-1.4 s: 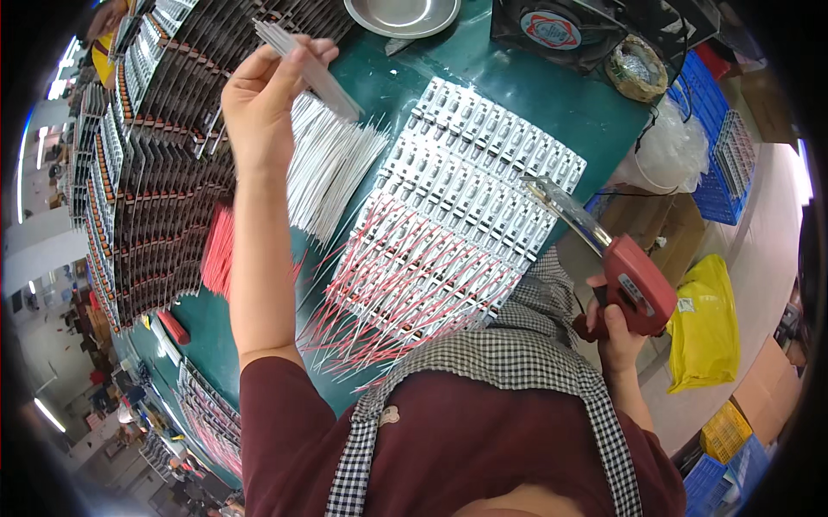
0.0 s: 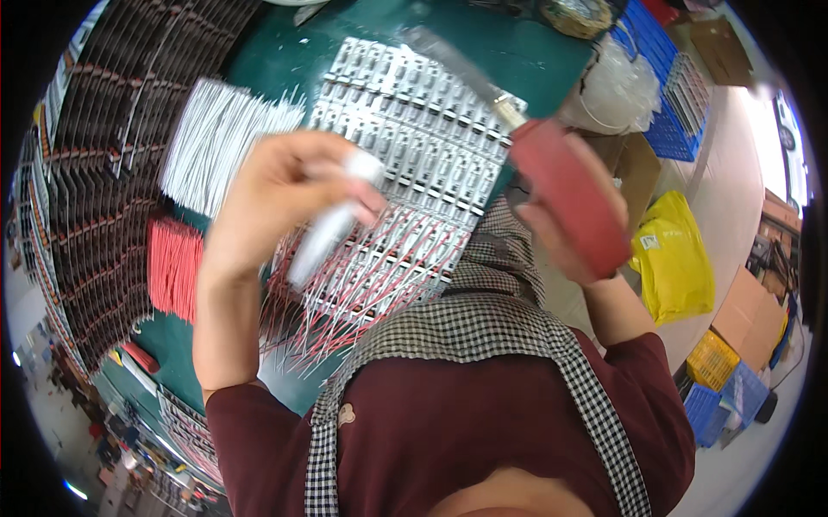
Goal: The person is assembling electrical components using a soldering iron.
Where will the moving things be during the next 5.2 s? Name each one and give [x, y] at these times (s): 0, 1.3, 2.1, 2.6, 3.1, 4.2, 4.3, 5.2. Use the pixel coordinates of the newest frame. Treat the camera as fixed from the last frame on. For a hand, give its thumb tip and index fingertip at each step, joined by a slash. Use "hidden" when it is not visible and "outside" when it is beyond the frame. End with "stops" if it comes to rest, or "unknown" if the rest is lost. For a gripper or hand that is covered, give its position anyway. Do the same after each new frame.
red soldering gun: [550, 168] [469, 109] [486, 115] [492, 119] [505, 126] [523, 140] [524, 143] [531, 154]
bunch of white wires: [336, 220] [326, 114] [338, 116] [340, 119] [350, 119] [366, 122] [368, 123] [368, 128]
left hand: [360, 181]/[371, 174] [308, 140]/[315, 114] [322, 142]/[327, 113] [325, 141]/[326, 123] [333, 145]/[340, 118] [346, 152]/[354, 122] stops
right hand: [524, 197]/[539, 142] [464, 169]/[467, 126] [474, 174]/[474, 137] [478, 190]/[472, 141] [497, 207]/[485, 140] [513, 222]/[503, 144] [514, 223]/[504, 147] [497, 226]/[499, 175]

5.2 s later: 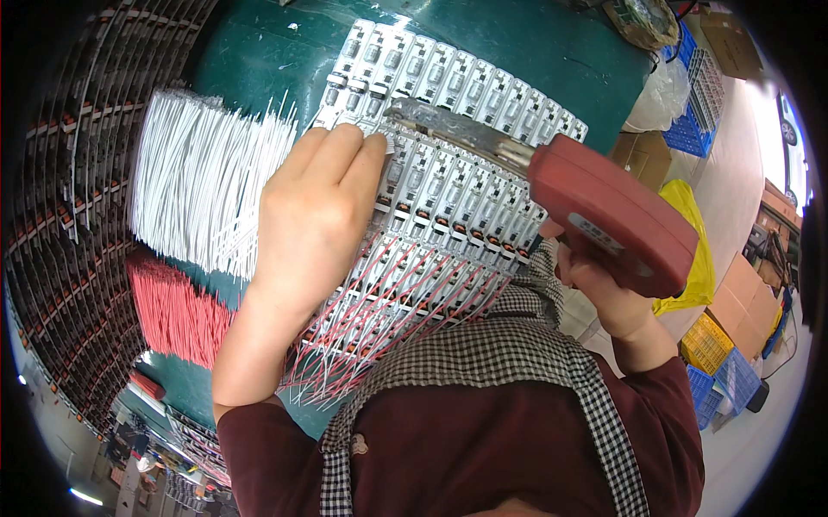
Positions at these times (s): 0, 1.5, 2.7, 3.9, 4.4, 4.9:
red soldering gun: [590, 194] [587, 213] [623, 228] [607, 243] [604, 242] [601, 251]
bunch of white wires: [388, 145] [404, 148] [408, 153] [435, 161] stops
left hand: [362, 179]/[376, 138] [378, 180]/[391, 145] [380, 181]/[395, 141] [403, 186]/[422, 147] [405, 194]/[426, 151] [405, 194]/[427, 154]
right hand: [543, 275]/[551, 215] [557, 282]/[560, 225] [602, 304]/[603, 216] [589, 303]/[589, 216] [595, 301]/[582, 224] [564, 304]/[564, 249]

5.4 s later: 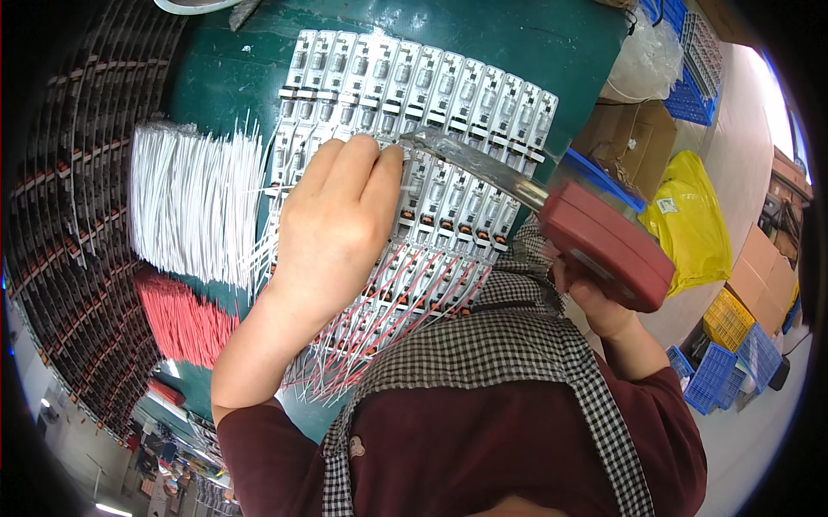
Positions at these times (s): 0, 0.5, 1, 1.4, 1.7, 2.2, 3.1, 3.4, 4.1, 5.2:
red soldering gun: [585, 227] [757, 169] [726, 147] [729, 210] [570, 229] [584, 174] [576, 202] [599, 216] [627, 208] [595, 231]
bunch of white wires: [404, 155] [393, 170] [363, 138] [378, 169] [461, 262] [501, 292] [464, 332] [475, 322] [259, 239] [277, 261]
left hand: [375, 190]/[391, 149] [365, 185]/[380, 154] [369, 152]/[368, 139] [360, 159]/[395, 169] [493, 252]/[504, 280] [530, 279]/[529, 299] [521, 302]/[527, 302] [520, 301]/[526, 296] [360, 172]/[374, 147] [377, 188]/[385, 154]
right hand: [552, 292]/[558, 218] [749, 199]/[723, 140] [735, 169]/[716, 122] [699, 247]/[711, 176] [552, 270]/[592, 196] [534, 266]/[543, 201] [535, 273]/[552, 190] [551, 276]/[585, 164] [582, 277]/[588, 209] [553, 293]/[566, 202]

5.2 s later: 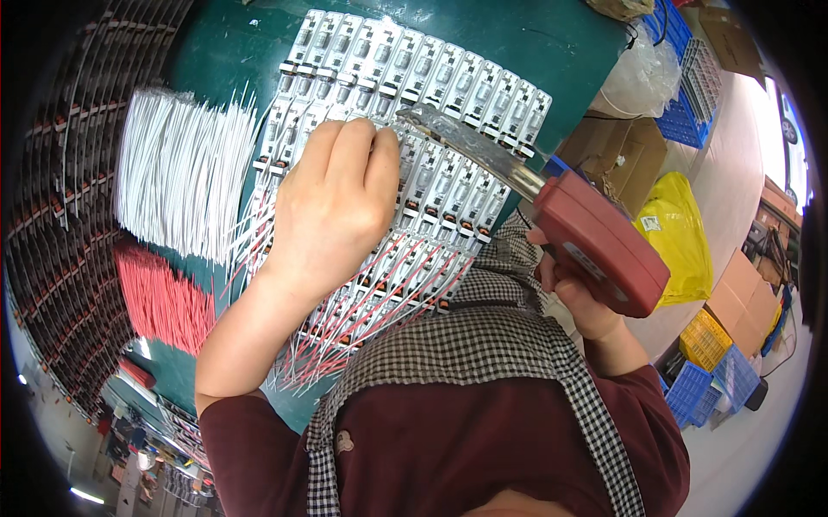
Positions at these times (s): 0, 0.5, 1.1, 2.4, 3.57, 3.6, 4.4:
red soldering gun: [582, 229] [601, 235] [579, 238] [587, 248] [602, 257] [602, 257] [596, 261]
bunch of white wires: [261, 233] [273, 236] [275, 234] [296, 246] [310, 245] [311, 245] [328, 256]
left hand: [369, 168]/[381, 135] [386, 181]/[402, 145] [387, 171]/[401, 140] [407, 175]/[417, 152] [421, 185]/[437, 158] [421, 186]/[437, 158] [440, 185]/[452, 166]
right hand: [537, 288]/[554, 200] [566, 297]/[583, 193] [545, 291]/[553, 219] [556, 284]/[556, 237] [552, 296]/[558, 254] [550, 297]/[557, 258] [558, 296]/[559, 259]

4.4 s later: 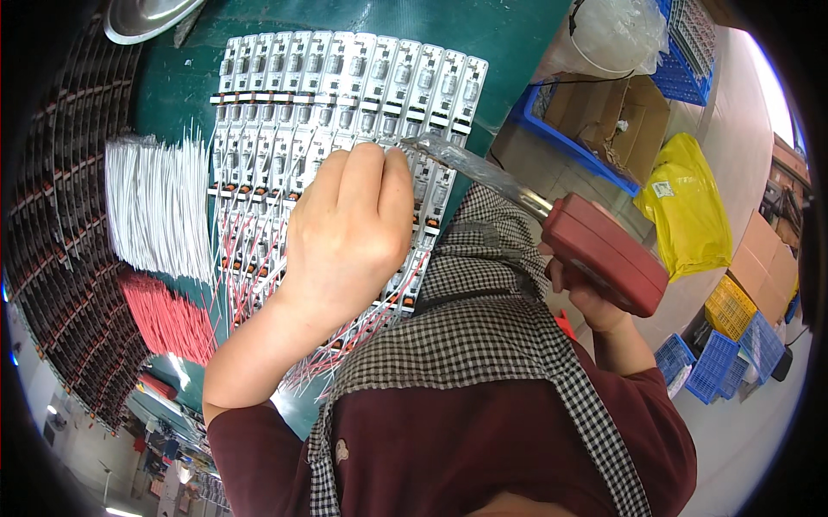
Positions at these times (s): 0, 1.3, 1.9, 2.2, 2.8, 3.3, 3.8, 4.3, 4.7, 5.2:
red soldering gun: [587, 239] [612, 247] [603, 253] [620, 253] [635, 251] [638, 230] [635, 227] [636, 237] [622, 173] [449, 292]
bunch of white wires: [278, 269] [413, 154] [431, 149] [441, 150] hidden hidden hidden hidden hidden hidden
bunch of red wires: hidden hidden hidden hidden hidden hidden [180, 297] [170, 307] [291, 330] [345, 338]
left hand: [384, 181]/[390, 160] [401, 191]/[408, 169] [416, 186]/[425, 165] [417, 189]/[425, 164] [418, 208]/[415, 203] [170, 208]/[154, 199] [184, 308]/[175, 298] [162, 304]/[164, 295] [293, 323]/[309, 311] [378, 314]/[395, 304]
right hand: [546, 282]/[546, 240] [562, 283]/[564, 245] [570, 293]/[568, 255] [592, 302]/[584, 263] [595, 315]/[584, 235] [622, 286]/[611, 216] [616, 286]/[608, 210] [615, 293]/[611, 220] [547, 210]/[554, 164] [471, 293]/[455, 253]

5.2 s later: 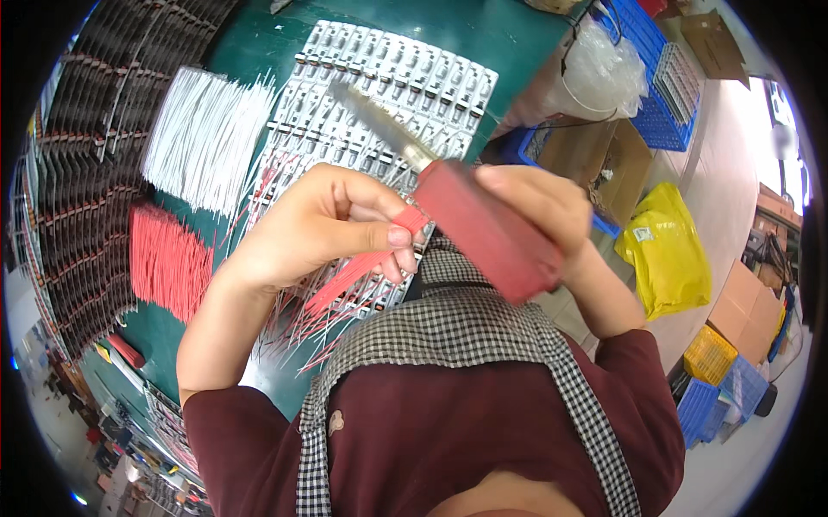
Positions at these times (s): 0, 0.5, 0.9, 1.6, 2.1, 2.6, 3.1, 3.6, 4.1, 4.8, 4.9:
red soldering gun: [468, 215] [475, 48] [461, 76] [470, 89] [478, 93] [484, 107] [496, 108] [496, 120] [500, 123] [534, 126] [535, 127]
bunch of red wires: [369, 258] [288, 90] [304, 97] [306, 101] [319, 101] [319, 101] [331, 104] [333, 101] [334, 102] [318, 97] [313, 94]
left hand: [405, 234]/[419, 233] [274, 104]/[280, 93] [286, 118]/[295, 97] [287, 124]/[294, 102] [303, 119]/[306, 98] [301, 122]/[305, 103] [313, 126]/[320, 100] [317, 124]/[321, 97] [316, 127]/[322, 100] [312, 106]/[316, 93] [307, 103]/[312, 91]
right hand: [482, 230]/[480, 168] [464, 104]/[454, 64] [452, 139]/[447, 104] [447, 165]/[445, 114] [467, 167]/[456, 113] [466, 178]/[463, 132] [490, 188]/[470, 121] [479, 194]/[474, 135] [484, 202]/[474, 144] [516, 197]/[501, 129] [520, 198]/[504, 128]

